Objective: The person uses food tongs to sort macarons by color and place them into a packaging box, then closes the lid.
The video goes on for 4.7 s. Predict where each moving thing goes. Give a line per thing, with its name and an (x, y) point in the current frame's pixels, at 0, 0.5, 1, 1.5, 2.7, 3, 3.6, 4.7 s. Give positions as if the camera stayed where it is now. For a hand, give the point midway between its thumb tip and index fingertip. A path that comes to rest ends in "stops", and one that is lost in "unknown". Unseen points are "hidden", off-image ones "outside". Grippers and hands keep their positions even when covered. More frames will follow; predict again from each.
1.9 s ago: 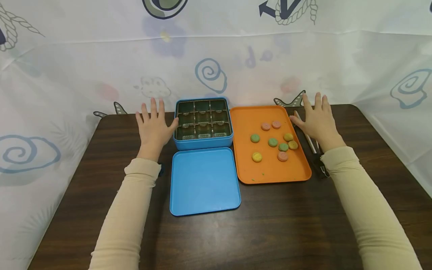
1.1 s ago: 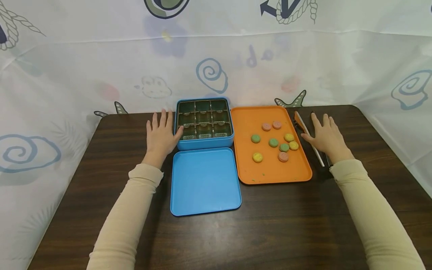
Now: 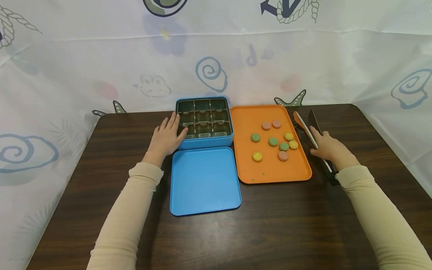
metal food tongs: (319, 144) (317, 133) (322, 130) (326, 126) (305, 131) stops
right hand: (305, 139) (311, 131) (317, 131) (321, 127) (300, 133) stops

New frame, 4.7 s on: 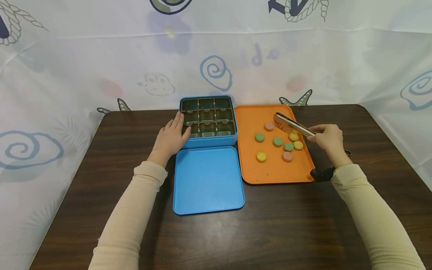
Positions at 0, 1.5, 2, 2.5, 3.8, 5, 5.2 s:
metal food tongs: (308, 133) (267, 104) (252, 108) (246, 110) (276, 110) (292, 128) (292, 129)
pink macaron: (280, 123) hidden (226, 100) (222, 108) (223, 112) stops
right hand: (302, 133) (264, 105) (246, 107) (242, 110) (270, 112) (287, 130) (288, 131)

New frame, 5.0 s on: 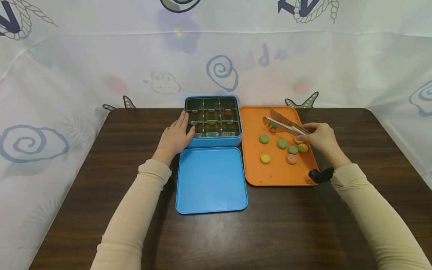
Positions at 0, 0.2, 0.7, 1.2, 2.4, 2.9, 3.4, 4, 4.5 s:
metal food tongs: (298, 130) (298, 131) (298, 132) (298, 131) (275, 113) (258, 115) (253, 118) (254, 118) (267, 117)
pink macaron: (273, 127) (273, 127) (273, 127) (273, 125) (249, 107) (233, 111) (229, 116) (230, 122) (230, 122)
right hand: (293, 132) (293, 133) (292, 134) (293, 133) (271, 115) (255, 117) (250, 119) (250, 119) (263, 118)

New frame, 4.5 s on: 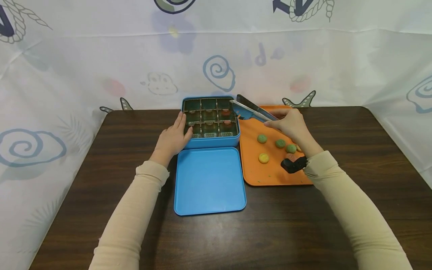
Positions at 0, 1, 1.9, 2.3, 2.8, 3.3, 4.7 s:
metal food tongs: (264, 116) (286, 133) (287, 139) (289, 140) (291, 137) (288, 128) (254, 129)
green macaron: (262, 139) (262, 139) (262, 139) (262, 137) (262, 134) (259, 123) hidden
right hand: (260, 118) (282, 136) (284, 142) (285, 141) (286, 139) (283, 130) (253, 132)

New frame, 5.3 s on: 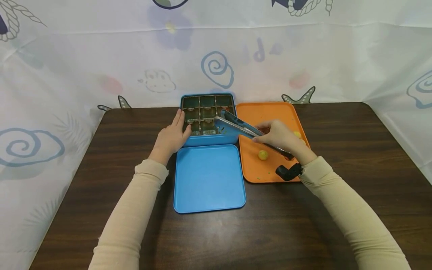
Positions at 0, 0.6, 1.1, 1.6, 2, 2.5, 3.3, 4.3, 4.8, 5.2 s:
metal food tongs: (252, 133) (269, 132) (288, 143) (291, 151) (291, 151) (292, 148) (290, 118) (241, 101) (232, 105) (230, 107)
yellow macaron: (263, 154) (263, 154) (263, 154) (263, 154) (263, 154) (262, 149) (263, 108) (217, 93) (210, 99) (207, 108)
right hand: (248, 135) (263, 134) (282, 143) (284, 151) (285, 152) (287, 150) (285, 119) (237, 103) (227, 107) (226, 109)

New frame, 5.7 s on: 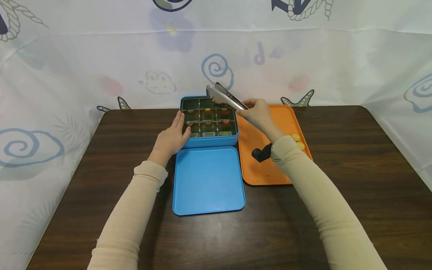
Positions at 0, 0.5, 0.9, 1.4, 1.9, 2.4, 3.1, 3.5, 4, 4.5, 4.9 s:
metal food tongs: (238, 106) (268, 98) (290, 108) (316, 129) (319, 137) (320, 139) (321, 138) (311, 130) (292, 120) (263, 113) (244, 113)
yellow macaron: (296, 138) (296, 138) (296, 138) (296, 138) (296, 138) (296, 138) (294, 134) (283, 124) (265, 113) (237, 107) (220, 108)
right hand: (234, 108) (256, 102) (282, 108) (305, 128) (309, 138) (309, 140) (310, 138) (301, 131) (284, 121) (257, 115) (238, 115)

